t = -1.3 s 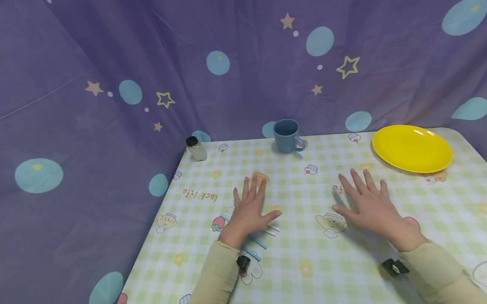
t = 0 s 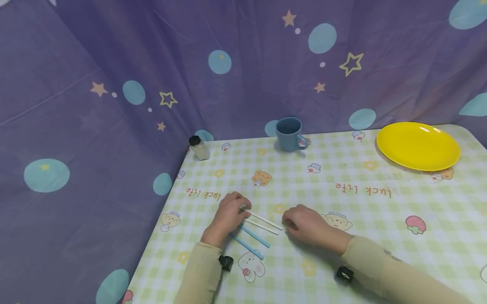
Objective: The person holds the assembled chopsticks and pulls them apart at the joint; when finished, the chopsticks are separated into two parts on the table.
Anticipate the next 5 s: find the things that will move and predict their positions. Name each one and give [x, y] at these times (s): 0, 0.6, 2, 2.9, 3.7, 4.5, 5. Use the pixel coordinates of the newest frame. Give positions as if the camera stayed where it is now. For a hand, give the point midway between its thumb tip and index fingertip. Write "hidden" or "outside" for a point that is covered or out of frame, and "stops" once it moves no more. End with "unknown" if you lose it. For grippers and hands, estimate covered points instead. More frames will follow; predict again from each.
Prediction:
white chopstick tip half: [247, 211] [248, 212] [288, 205] [299, 202] [303, 201] stops
white chopstick handle half: [269, 222] [268, 221] [304, 204] [316, 202] stops
left hand: [245, 211] [245, 213] [290, 206] [302, 202] [305, 203] stops
right hand: [280, 227] [277, 227] [295, 206] [306, 203] [308, 203] [309, 202] [311, 199]

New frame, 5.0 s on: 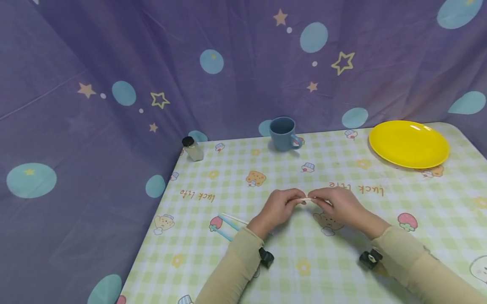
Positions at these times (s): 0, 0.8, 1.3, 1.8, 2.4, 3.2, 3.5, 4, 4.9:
white chopstick tip half: [299, 199] [294, 182] [300, 182] stops
white chopstick handle half: [312, 199] [320, 199] [312, 211] [311, 213] [310, 213] hidden hidden [317, 214] [317, 214]
left hand: [299, 200] [289, 184] [292, 184] [293, 186] [285, 184] [260, 197] [250, 205] [237, 219] [235, 220]
right hand: [305, 199] [316, 200] [313, 213] [314, 215] [312, 213] [293, 211] [284, 217] [268, 229] [266, 232]

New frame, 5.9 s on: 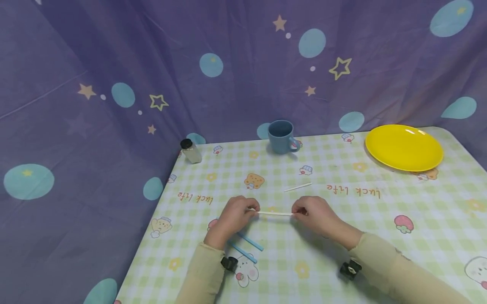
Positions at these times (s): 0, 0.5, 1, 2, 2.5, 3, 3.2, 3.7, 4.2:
white chopstick tip half: [256, 212] [274, 209] [288, 207] [300, 205] stops
white chopstick handle half: [282, 214] [300, 209] [314, 206] stops
left hand: [253, 213] [271, 209] [286, 207] [299, 206] stops
right hand: [287, 215] [305, 210] [319, 208] [305, 206] stops

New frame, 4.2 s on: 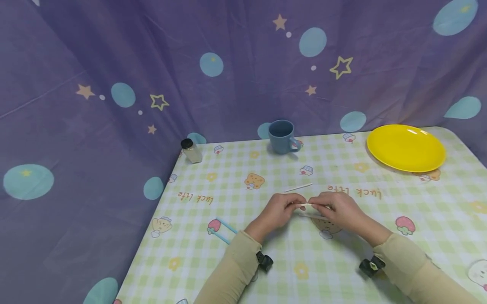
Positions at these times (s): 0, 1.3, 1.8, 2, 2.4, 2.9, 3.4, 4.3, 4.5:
white chopstick tip half: [300, 205] [290, 198] [292, 190] [295, 189] [300, 189] [301, 189] [302, 188] [301, 188] [298, 189]
white chopstick handle half: [314, 205] [324, 201] [316, 204] [311, 209] [308, 212] stops
left hand: [299, 205] [288, 198] [286, 191] [286, 190] [290, 191] [291, 191] [290, 190] [288, 187] [281, 185]
right hand: [304, 205] [316, 202] [313, 205] [310, 209] [309, 213] [310, 213] [310, 215] [308, 215] [305, 213]

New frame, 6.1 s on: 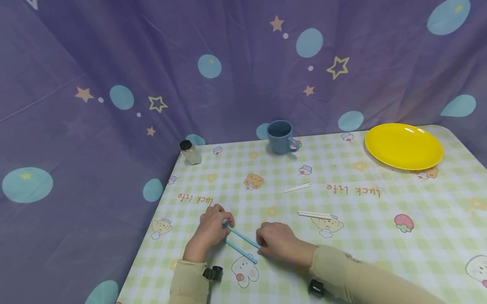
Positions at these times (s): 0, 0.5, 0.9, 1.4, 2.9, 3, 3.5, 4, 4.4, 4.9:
blue chopstick tip half: [230, 228] [234, 228] [248, 219] [272, 214] [290, 204] [290, 203] [287, 192] [294, 189] [297, 190] [300, 190]
blue chopstick handle half: [250, 241] [256, 233] [273, 220] [293, 212] [323, 205] [322, 203] [323, 200] [311, 208] stops
left hand: [225, 229] [229, 227] [243, 220] [266, 216] [288, 205] [287, 203] [284, 193] stops
right hand: [255, 249] [262, 236] [278, 221] [289, 213] [311, 205] [314, 205] [317, 198] [310, 209] stops

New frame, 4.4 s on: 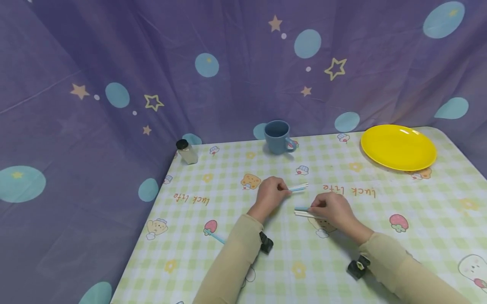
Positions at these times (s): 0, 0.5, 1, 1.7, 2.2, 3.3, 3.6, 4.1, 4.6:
blue chopstick tip half: [217, 237] [217, 237] [217, 237] [217, 237] [217, 237] [217, 237] [217, 237] [219, 245] [234, 239]
blue chopstick handle half: [242, 255] [242, 255] [242, 255] [242, 255] [242, 255] [242, 255] [242, 255] [240, 254] [259, 236]
left hand: [284, 192] [285, 193] [285, 191] [285, 191] [283, 191] [233, 228] [220, 240] [214, 245] [222, 240]
right hand: [305, 211] [304, 211] [305, 210] [306, 210] [306, 210] [261, 241] [249, 257] [248, 260] [265, 237]

